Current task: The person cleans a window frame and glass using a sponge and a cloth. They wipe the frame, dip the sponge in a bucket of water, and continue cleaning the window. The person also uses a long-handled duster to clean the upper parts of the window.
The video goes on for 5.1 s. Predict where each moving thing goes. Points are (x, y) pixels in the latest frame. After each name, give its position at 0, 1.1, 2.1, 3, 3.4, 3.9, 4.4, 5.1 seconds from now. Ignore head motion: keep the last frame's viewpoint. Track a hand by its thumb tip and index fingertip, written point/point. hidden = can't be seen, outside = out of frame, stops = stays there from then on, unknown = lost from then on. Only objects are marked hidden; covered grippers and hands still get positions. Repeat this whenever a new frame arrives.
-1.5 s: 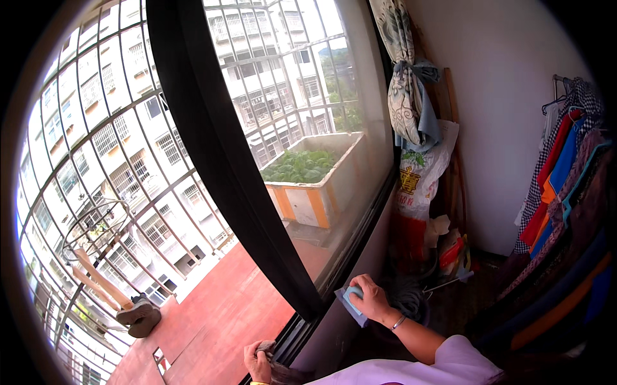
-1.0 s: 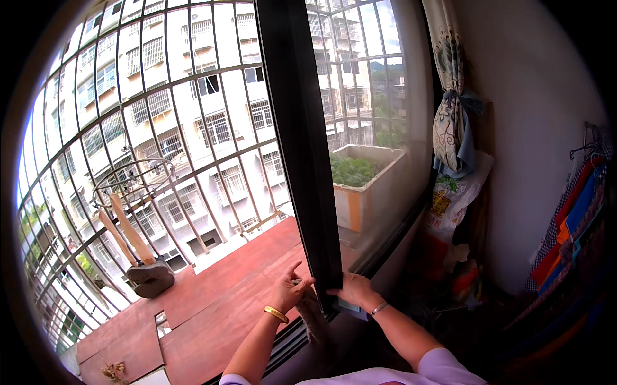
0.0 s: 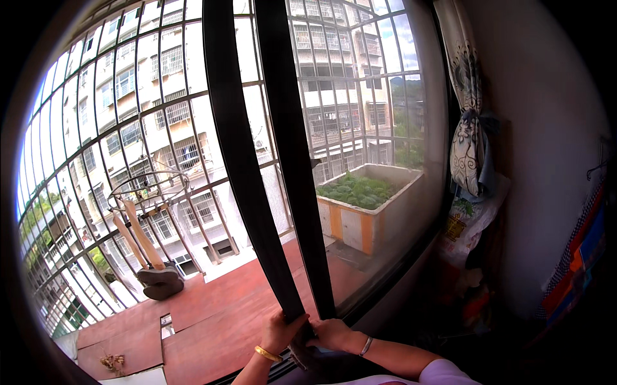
beige cleaning cloth: (303, 350) outside hidden hidden hidden hidden hidden hidden
black-framed sliding window panel: (352, 149) (195, 175) hidden hidden hidden hidden hidden hidden
left hand: (307, 319)/(298, 316) outside unknown
right hand: (309, 344)/(313, 330) (343, 347)/(344, 335) outside unknown

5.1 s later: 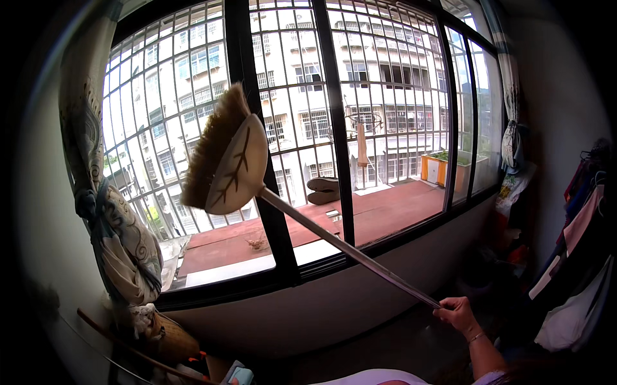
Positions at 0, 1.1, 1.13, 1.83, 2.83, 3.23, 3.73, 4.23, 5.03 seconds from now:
blue sponge scrubber with handle: (239, 375) (245, 376) (246, 374) (262, 363) (264, 368) (261, 373) (268, 364) (269, 369) (269, 363)
broom with metal handle: (323, 234) (476, 96) (477, 94) (464, 77) (469, 94) (470, 102) (473, 212) (489, 141) (447, 262)
left hand: (234, 380)/outside (251, 362)/(257, 367) (252, 361)/(257, 366) (258, 359)/(263, 364) (261, 361)/(264, 364) (262, 363)/(264, 366) (264, 361)/(266, 363) (263, 357)/(264, 359) (262, 358)/(261, 358)
right hand: (434, 311)/(436, 310) (488, 122)/(486, 134) (487, 120)/(486, 132) (488, 111)/(486, 113) (493, 133)/(489, 138) (488, 134)/(487, 144) (495, 273)/(492, 278) (496, 169)/(492, 172) (462, 321)/(459, 324)

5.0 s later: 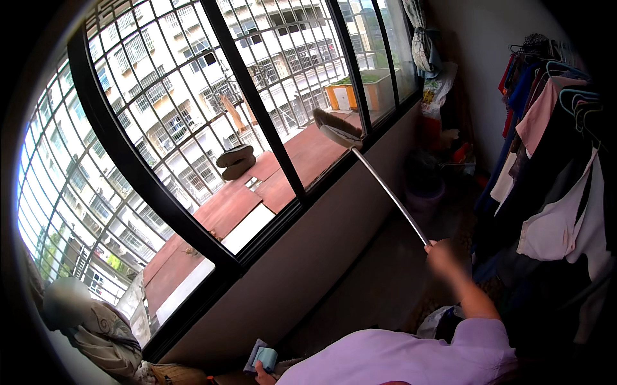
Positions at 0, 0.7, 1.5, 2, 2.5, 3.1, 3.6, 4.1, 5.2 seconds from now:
blue sponge scrubber with handle: (262, 358) (264, 361) (267, 370) (271, 375) (269, 374) (274, 364) (271, 375) (270, 363) (271, 360)
broom with metal handle: (386, 189) (355, 22) (338, 9) (334, 42) (381, 122) (357, 147) (391, 193) (370, 198) (389, 248)
left hand: (253, 357)/(254, 357) (253, 352)/(253, 352) (263, 376)/(258, 376) (268, 379)/(265, 376) (266, 378)/(265, 375) (270, 368)/(272, 364) (267, 379)/(269, 377) (265, 366)/(268, 365) (265, 362)/(273, 364)
right hand: (427, 247)/(425, 250) (371, 48)/(368, 49) (349, 32)/(348, 40) (386, 102)/(382, 101) (410, 177)/(407, 176) (403, 221)/(401, 216) (414, 248)/(412, 244) (404, 261)/(403, 255) (443, 302)/(444, 297)

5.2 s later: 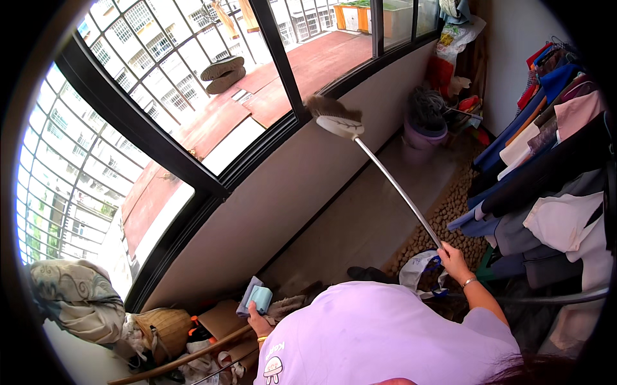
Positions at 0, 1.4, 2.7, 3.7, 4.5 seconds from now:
blue sponge scrubber with handle: (256, 297) (261, 358) (237, 336) (230, 154) hidden
beige cleaning cloth: (285, 307) (291, 346) (294, 233) (415, 198) (410, 143)
broom with metal handle: (390, 180) (284, 224) (275, 208) stops
left hand: (250, 301)/(258, 301) (258, 364)/(261, 360) (236, 343)/(240, 334) (225, 147)/(213, 155) (262, 106)/(243, 105)
right hand: (439, 251)/(440, 245) (271, 195)/(273, 203) (291, 227)/(289, 228) (422, 198)/(424, 201) (419, 145)/(425, 150)

